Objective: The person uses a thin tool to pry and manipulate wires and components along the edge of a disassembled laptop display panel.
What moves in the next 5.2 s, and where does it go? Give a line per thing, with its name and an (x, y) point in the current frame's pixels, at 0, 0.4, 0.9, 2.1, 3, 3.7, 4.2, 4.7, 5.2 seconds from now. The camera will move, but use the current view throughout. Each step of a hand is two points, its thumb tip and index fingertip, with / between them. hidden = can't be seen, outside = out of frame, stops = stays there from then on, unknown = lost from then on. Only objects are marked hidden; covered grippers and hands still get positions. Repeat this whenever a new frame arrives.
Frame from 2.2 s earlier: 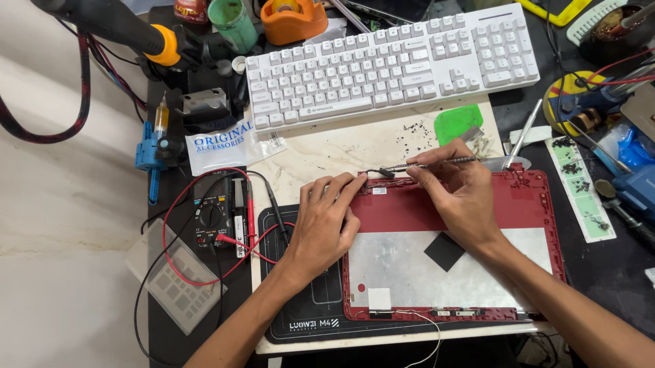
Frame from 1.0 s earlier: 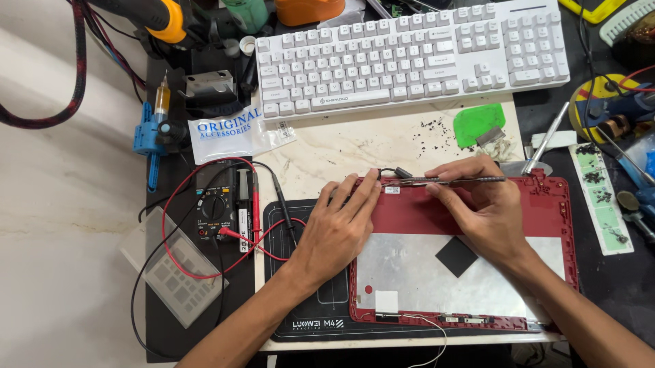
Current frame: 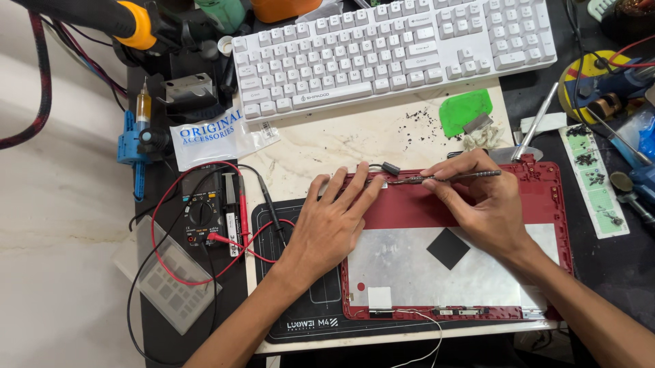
thin metal tweezers: (455, 177) (466, 168) (483, 169) (479, 170) (478, 175) (516, 171) (525, 178) (517, 179) (517, 173)
left hand: (359, 218)/(377, 177) (360, 216)/(383, 180) (388, 201)/(396, 179) (387, 201)/(400, 171) (389, 201)/(404, 168) (388, 203)/(419, 172) (390, 202)/(426, 172) (390, 201)/(428, 172) (390, 200)/(431, 170)
right hand: (433, 184)/(441, 176) (443, 179)/(456, 165) (456, 177)/(469, 165) (454, 177)/(463, 168) (451, 178)/(459, 174) (483, 180)/(491, 170) (493, 185)/(503, 174) (494, 182)/(494, 175) (492, 178)/(494, 172)

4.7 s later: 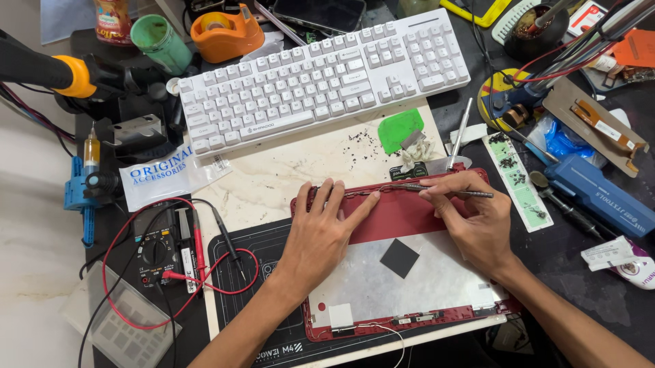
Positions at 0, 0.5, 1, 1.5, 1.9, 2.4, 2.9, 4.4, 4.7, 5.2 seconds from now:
thin metal tweezers: (451, 192) (451, 186) (447, 194) (449, 186) (452, 185) (463, 179) (481, 174) outside outside outside
left hand: (344, 224)/(374, 192) (343, 223)/(376, 190) (347, 221)/(371, 187) (368, 210)/(381, 184) (368, 215)/(381, 185) (395, 222)/(383, 176) (394, 226)/(368, 197) (404, 203)/(375, 195) (400, 203)/(379, 197) (389, 196)/(379, 194)
right hand: (433, 196)/(432, 190) (431, 193)/(432, 188) (428, 199)/(430, 194) (430, 195)/(433, 188) (432, 192)/(437, 187) (438, 183)/(449, 176) (460, 175)/(471, 170) outside outside outside

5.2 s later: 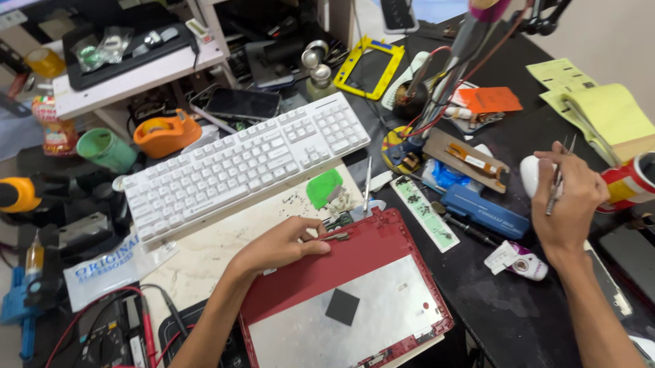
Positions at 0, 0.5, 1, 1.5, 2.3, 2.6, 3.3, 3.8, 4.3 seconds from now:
red laptop display cover: (341, 297) (326, 238) (295, 240) (252, 233) (258, 241) (331, 221) (397, 272) (368, 233) (352, 295)
thin metal tweezers: (558, 179) (501, 220) (437, 277) (447, 205) (411, 255) (485, 207) (488, 181) (458, 197) (428, 214)
thin white antenna wire: outside outside (373, 316) (368, 245) (264, 120) (253, 83) (204, 210) (225, 296) (197, 300)
left hand: (328, 247)/(321, 247) (285, 199)/(282, 204) (240, 206)/(240, 209) (182, 239)/(184, 237) (214, 301)/(214, 289) (184, 293)/(199, 280) (190, 159)/(204, 161) (186, 362)/(185, 357) (200, 311)/(195, 297)
right hand: (544, 160)/(546, 163) (462, 199)/(449, 199) (408, 279)/(400, 284) (411, 198)/(405, 186) (367, 248)/(363, 243) (438, 188)/(431, 183) (459, 179)/(451, 183) (440, 172)/(438, 185) (394, 212)/(396, 219)

